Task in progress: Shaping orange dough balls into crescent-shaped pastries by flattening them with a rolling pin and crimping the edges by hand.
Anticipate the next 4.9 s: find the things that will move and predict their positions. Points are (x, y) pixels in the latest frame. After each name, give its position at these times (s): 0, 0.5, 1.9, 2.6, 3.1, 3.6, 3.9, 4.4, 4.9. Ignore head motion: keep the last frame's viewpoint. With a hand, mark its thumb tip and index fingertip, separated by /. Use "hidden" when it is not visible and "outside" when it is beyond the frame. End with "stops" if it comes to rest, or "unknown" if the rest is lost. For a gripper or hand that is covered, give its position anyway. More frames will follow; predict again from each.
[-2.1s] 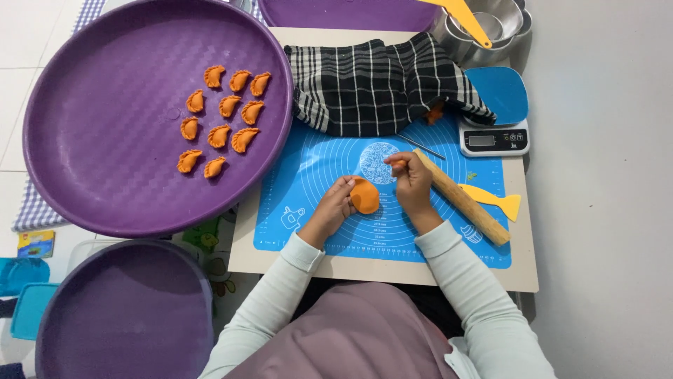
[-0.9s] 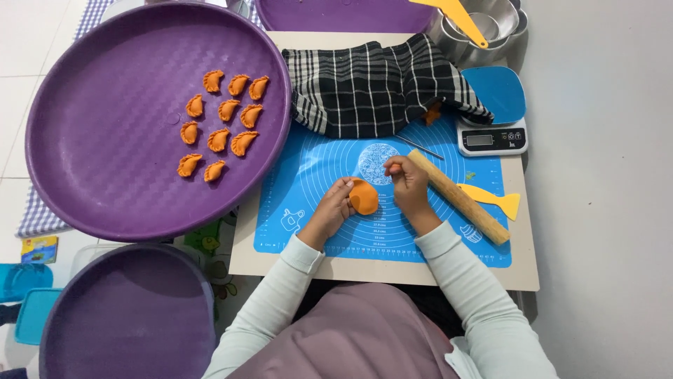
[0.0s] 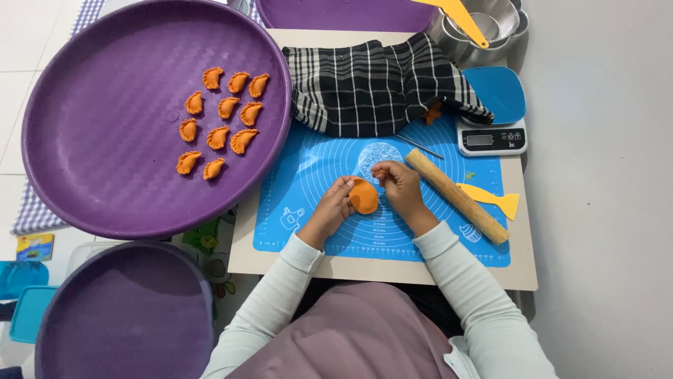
orange dough wrapper: (363, 196) (363, 197) (364, 196) (363, 196) (363, 196) (363, 196) (364, 196) (363, 193) (348, 185)
small orange filling lump: (383, 175) (397, 163) (387, 170) (386, 174) (397, 163) (399, 164) (397, 169) (402, 163) (400, 164)
left hand: (352, 181)/(359, 179) (353, 179)/(360, 179) (352, 180)/(359, 179) (351, 181)/(359, 179) (351, 180)/(359, 178) (352, 180)/(359, 178) (352, 181)/(359, 180) (359, 188)/(359, 176) (336, 173)/(345, 169)
right hand: (381, 172)/(372, 170) (387, 159)/(391, 156) (385, 164)/(374, 163) (378, 170)/(374, 173) (396, 159)/(387, 157) (391, 162)/(387, 162) (391, 166)/(386, 166) (394, 162)/(390, 162) (405, 159)/(389, 159)

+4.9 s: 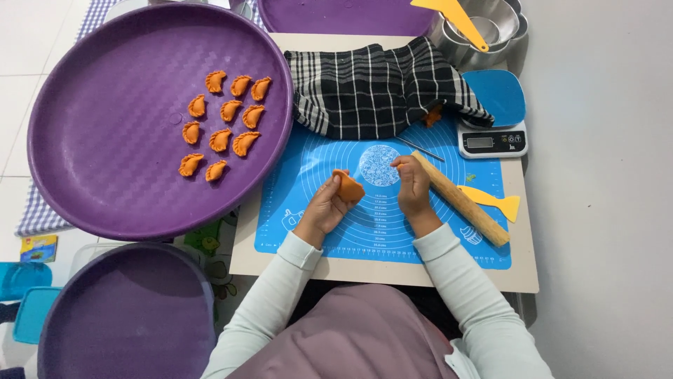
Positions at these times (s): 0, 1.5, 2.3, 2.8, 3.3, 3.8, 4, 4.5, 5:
orange dough wrapper: (349, 187) (357, 191) (357, 194) (350, 193) (355, 191) (355, 192) (354, 193) (361, 197) (361, 198)
small orange filling lump: (401, 166) (360, 191) (361, 194) (351, 192) (356, 189) (357, 191) (358, 193) (361, 198) (362, 199)
left hand: (337, 175)/(347, 171) (356, 189)/(355, 170) (362, 194)/(356, 171) (356, 190)/(348, 168) (350, 183)/(349, 167) (355, 185)/(356, 173) (350, 186)/(355, 170) (354, 190)/(368, 180) (365, 199)/(368, 178)
right hand: (406, 161)/(390, 162) (359, 194)/(362, 184) (357, 197)/(368, 192) (371, 178)/(379, 178) (435, 127)/(433, 124) (369, 185)/(375, 182) (354, 205)/(355, 188) (359, 205)/(362, 195) (360, 202)/(362, 193)

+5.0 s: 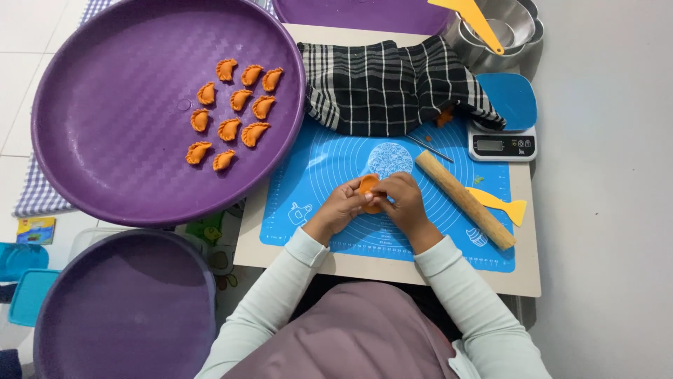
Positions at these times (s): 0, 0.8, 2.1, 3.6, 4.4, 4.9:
right hand: (368, 198)/(370, 189) (370, 196)/(371, 193) (372, 184)/(374, 176) (374, 190)/(377, 185) stops

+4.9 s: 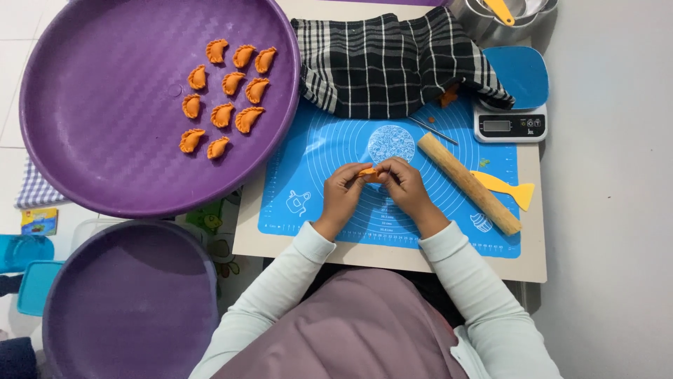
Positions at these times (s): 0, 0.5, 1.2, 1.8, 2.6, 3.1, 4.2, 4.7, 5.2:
left hand: (369, 175)/(371, 163) (374, 179)/(376, 165) (373, 171)/(375, 164) (373, 173)/(370, 169) (379, 179)/(373, 166) (382, 182)/(375, 169) (385, 189)/(382, 179) stops
right hand: (376, 171)/(374, 173) (378, 169)/(379, 175) (374, 175)/(379, 169) (375, 172)/(375, 166) (376, 165)/(380, 166) (383, 163)/(378, 157) (380, 167)/(382, 174) (377, 168)/(381, 177) (378, 168)/(381, 170)

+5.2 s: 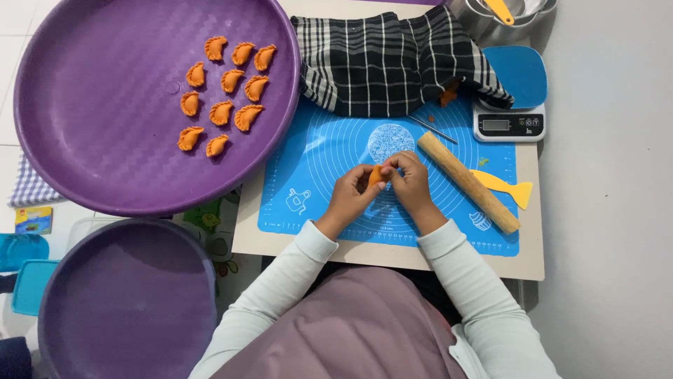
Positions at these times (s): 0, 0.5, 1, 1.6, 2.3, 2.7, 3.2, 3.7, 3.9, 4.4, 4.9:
left hand: (386, 184)/(382, 171) (383, 182)/(381, 173) (382, 182)/(380, 170) (368, 168)/(375, 165) (371, 169)/(371, 166) (384, 183)/(379, 170) stops
right hand: (378, 166)/(382, 168) (376, 169)/(377, 160) (394, 158)/(379, 156) (384, 167)/(381, 152) (377, 164)/(377, 157) (376, 167)/(382, 167) (381, 166)/(382, 172) (374, 173)/(378, 175) (380, 171)/(376, 173) (375, 171)/(374, 170) (386, 164)/(386, 169)

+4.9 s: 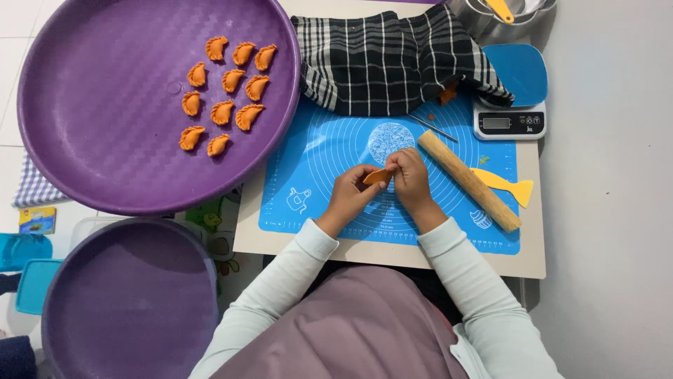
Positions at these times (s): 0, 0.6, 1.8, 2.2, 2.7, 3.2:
left hand: (385, 183)/(382, 170) (378, 176)/(374, 164) (381, 178)/(377, 166) (382, 181)/(381, 171) (377, 177)/(377, 168) (375, 180)/(371, 160)
right hand: (387, 162)/(387, 168) (381, 160)/(386, 151) (377, 173)/(380, 155) (374, 170)/(378, 169) (375, 169)/(377, 162) (379, 164)/(379, 159)

